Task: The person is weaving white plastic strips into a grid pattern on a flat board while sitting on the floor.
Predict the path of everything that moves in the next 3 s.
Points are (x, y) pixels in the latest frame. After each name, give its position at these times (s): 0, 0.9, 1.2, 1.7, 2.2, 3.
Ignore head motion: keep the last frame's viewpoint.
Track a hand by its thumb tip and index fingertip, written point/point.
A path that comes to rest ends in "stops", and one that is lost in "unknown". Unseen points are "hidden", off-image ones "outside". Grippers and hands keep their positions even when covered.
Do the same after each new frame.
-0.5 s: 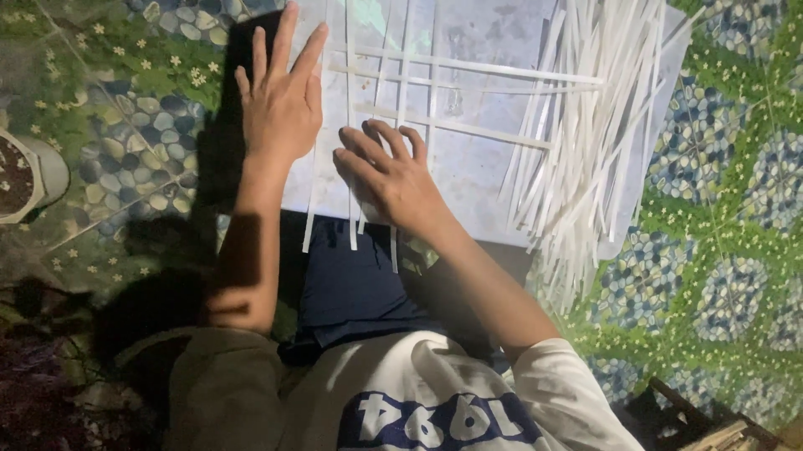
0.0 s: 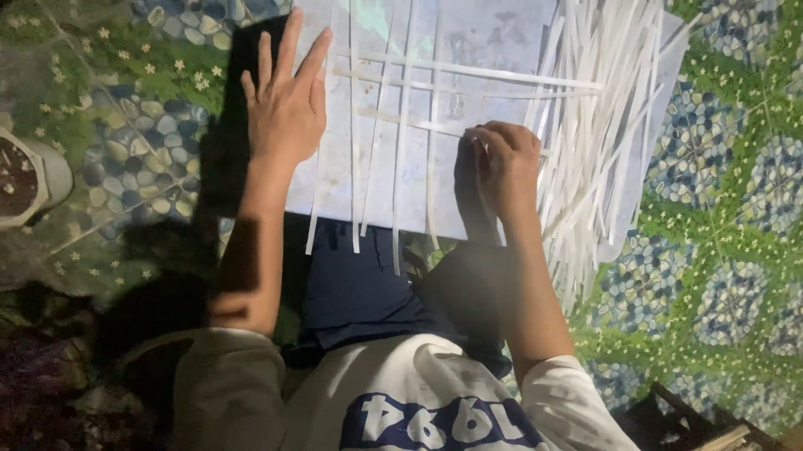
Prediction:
white plastic strip: (452, 129) (473, 193) (476, 192) (464, 170) (450, 155) (453, 150)
white plastic strip: (434, 100) (434, 100) (434, 100) (434, 100) (434, 100) (426, 86)
left hand: (319, 76)/(331, 34) (320, 127)/(328, 89) (335, 187)/(336, 161) (334, 180)/(337, 143) (312, 171)/(315, 128) (308, 165)/(313, 119)
right hand: (476, 145)/(472, 135) (483, 199)/(485, 196) (488, 202)/(488, 197) (476, 185)/(477, 177) (464, 171)/(465, 160) (406, 128)/(403, 124)

